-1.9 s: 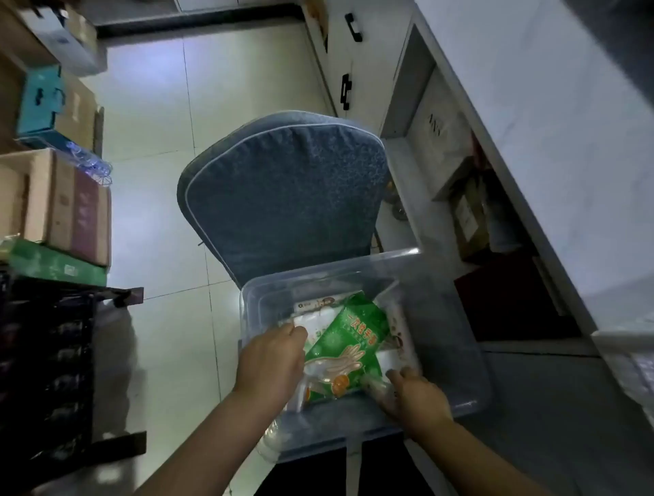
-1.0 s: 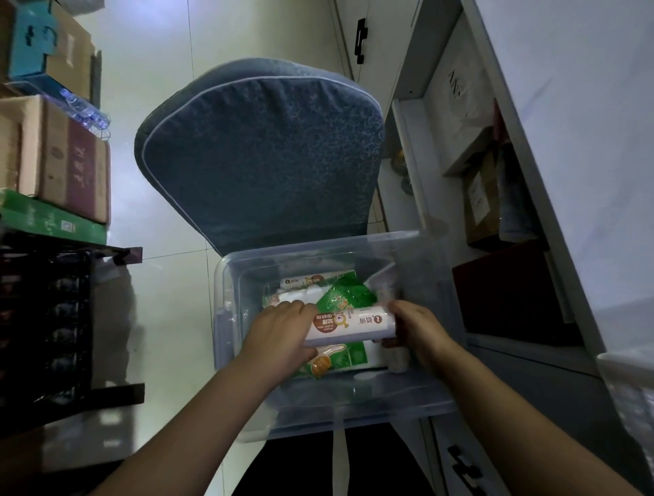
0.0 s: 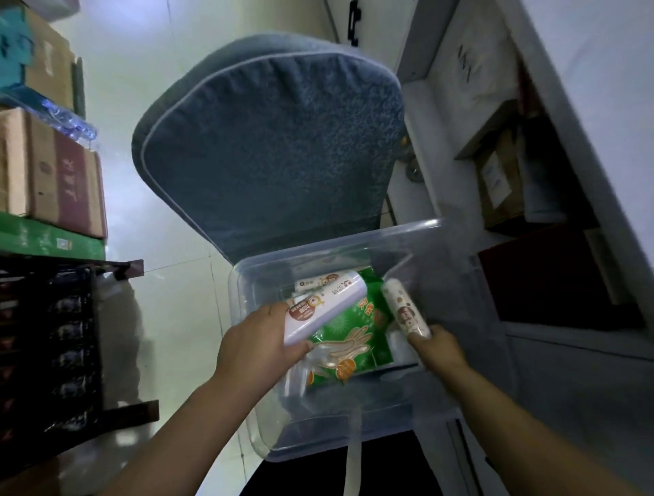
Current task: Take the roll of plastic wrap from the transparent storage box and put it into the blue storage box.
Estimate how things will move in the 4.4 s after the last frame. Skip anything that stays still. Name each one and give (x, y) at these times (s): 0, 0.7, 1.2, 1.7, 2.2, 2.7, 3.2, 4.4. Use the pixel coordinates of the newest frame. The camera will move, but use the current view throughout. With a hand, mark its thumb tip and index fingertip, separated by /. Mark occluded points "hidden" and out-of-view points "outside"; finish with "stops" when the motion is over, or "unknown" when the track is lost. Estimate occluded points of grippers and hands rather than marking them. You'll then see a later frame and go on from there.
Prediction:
white labeled plastic wrap roll: (319, 306) (428, 277) outside hidden hidden hidden outside outside
plastic wrap roll with colorful dotted label: (407, 312) (652, 391) hidden outside outside outside stops
left hand: (315, 343)/(294, 309) (400, 328)/(381, 287) outside unknown
right hand: (408, 334)/(418, 334) (573, 441)/(631, 404) unknown

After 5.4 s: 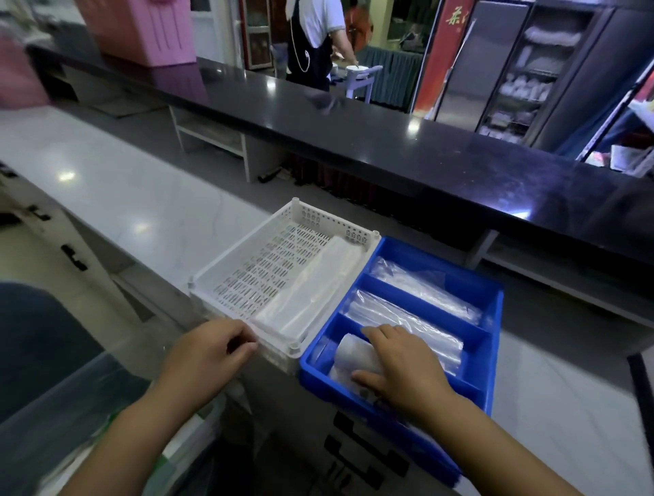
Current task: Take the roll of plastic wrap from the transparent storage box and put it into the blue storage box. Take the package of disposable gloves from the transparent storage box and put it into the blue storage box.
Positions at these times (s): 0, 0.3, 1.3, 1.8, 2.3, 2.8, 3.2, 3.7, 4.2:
green disposable glove package: (117, 450) (117, 450) (117, 450) (103, 463) (26, 495) outside outside outside outside
green disposable glove package with white back: hidden hidden (34, 478) (34, 478) (34, 478) (43, 478) (70, 475) (26, 464) outside
left hand: (253, 349)/(256, 349) (139, 360)/(141, 361) outside outside outside outside outside outside outside
right hand: (350, 367)/(356, 327) (266, 327)/(266, 304) (47, 443)/(58, 445) (76, 475)/(61, 477) (22, 495)/(21, 485) (56, 443)/(51, 440) (63, 477)/(50, 465) (51, 453)/(52, 454) outside

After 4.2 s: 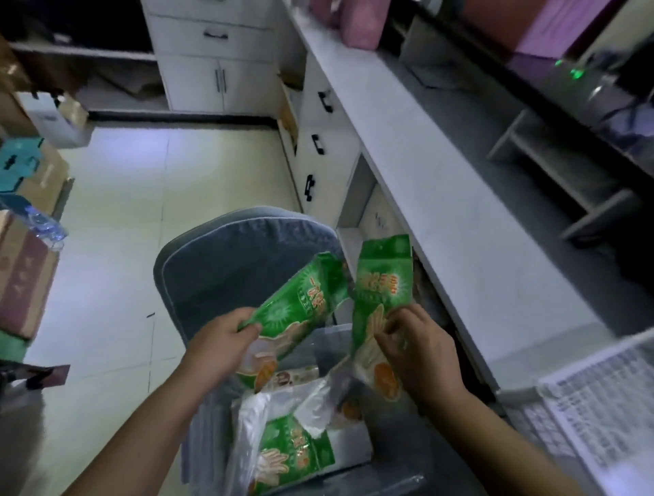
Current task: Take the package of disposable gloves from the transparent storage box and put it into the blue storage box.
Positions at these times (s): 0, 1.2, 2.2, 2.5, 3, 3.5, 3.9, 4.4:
green disposable glove package: (291, 315) outside outside outside outside outside outside outside
green disposable glove package with white back: (381, 312) outside hidden hidden hidden hidden hidden hidden
left hand: (261, 324)/(268, 317) outside outside outside outside outside outside outside
right hand: (379, 336)/(390, 335) outside unknown

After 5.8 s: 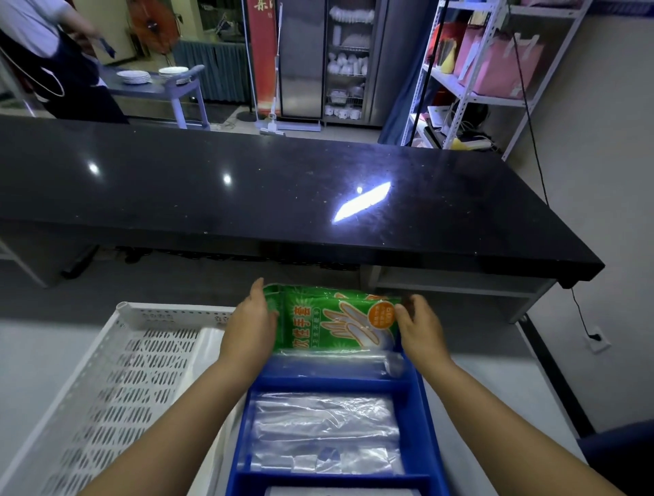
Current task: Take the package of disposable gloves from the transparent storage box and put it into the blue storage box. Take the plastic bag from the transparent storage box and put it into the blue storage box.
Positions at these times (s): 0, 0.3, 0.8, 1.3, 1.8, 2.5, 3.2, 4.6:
left hand: (270, 310)/(256, 276) (279, 310)/(278, 290) (262, 306)/(265, 282) (176, 420)/(180, 408) outside unknown
right hand: (397, 306)/(397, 300) (396, 306)/(395, 303) (405, 316)/(408, 305) (333, 371)/(332, 378) outside outside outside outside

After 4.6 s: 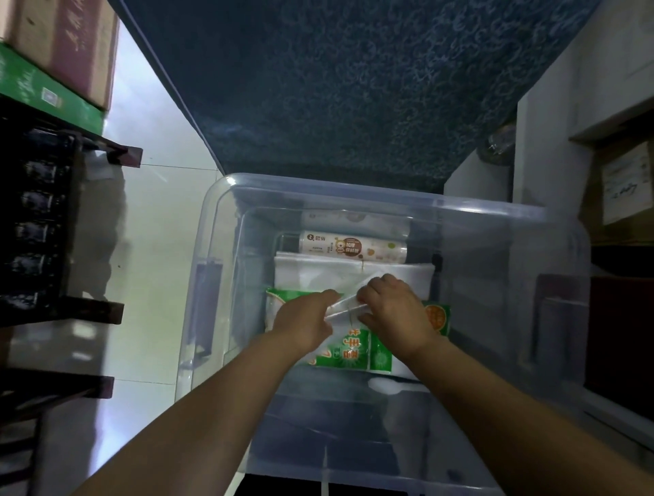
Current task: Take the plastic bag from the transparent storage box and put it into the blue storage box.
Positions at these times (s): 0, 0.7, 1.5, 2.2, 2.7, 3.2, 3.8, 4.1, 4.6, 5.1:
folded translucent plastic bags: (347, 302) (387, 333) hidden hidden hidden hidden outside hidden hidden hidden
left hand: (330, 322)/(341, 293) (418, 433)/(417, 368) unknown
right hand: (362, 318)/(360, 298) (405, 445)/(398, 318) unknown

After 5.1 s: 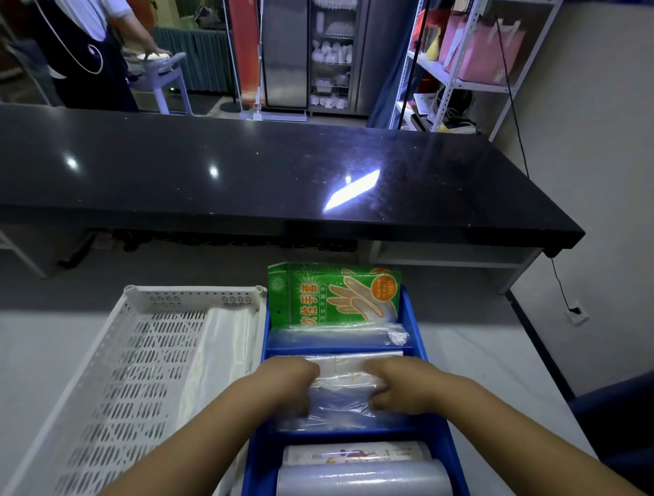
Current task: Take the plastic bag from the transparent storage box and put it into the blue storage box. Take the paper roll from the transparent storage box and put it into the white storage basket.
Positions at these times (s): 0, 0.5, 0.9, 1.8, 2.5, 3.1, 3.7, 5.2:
folded translucent plastic bags: (342, 372) (345, 369) (349, 370) (358, 393) hidden hidden hidden hidden
flat stack of clear plastic bags: (342, 406) (343, 404) (350, 404) (379, 418) hidden hidden hidden hidden
left hand: (303, 402)/(306, 382) (293, 373)/(296, 366) (293, 429)/(298, 406) outside unknown
right hand: (370, 403)/(362, 381) (375, 385)/(380, 370) (377, 369)/(377, 354) (198, 482)/(201, 461) outside outside outside outside

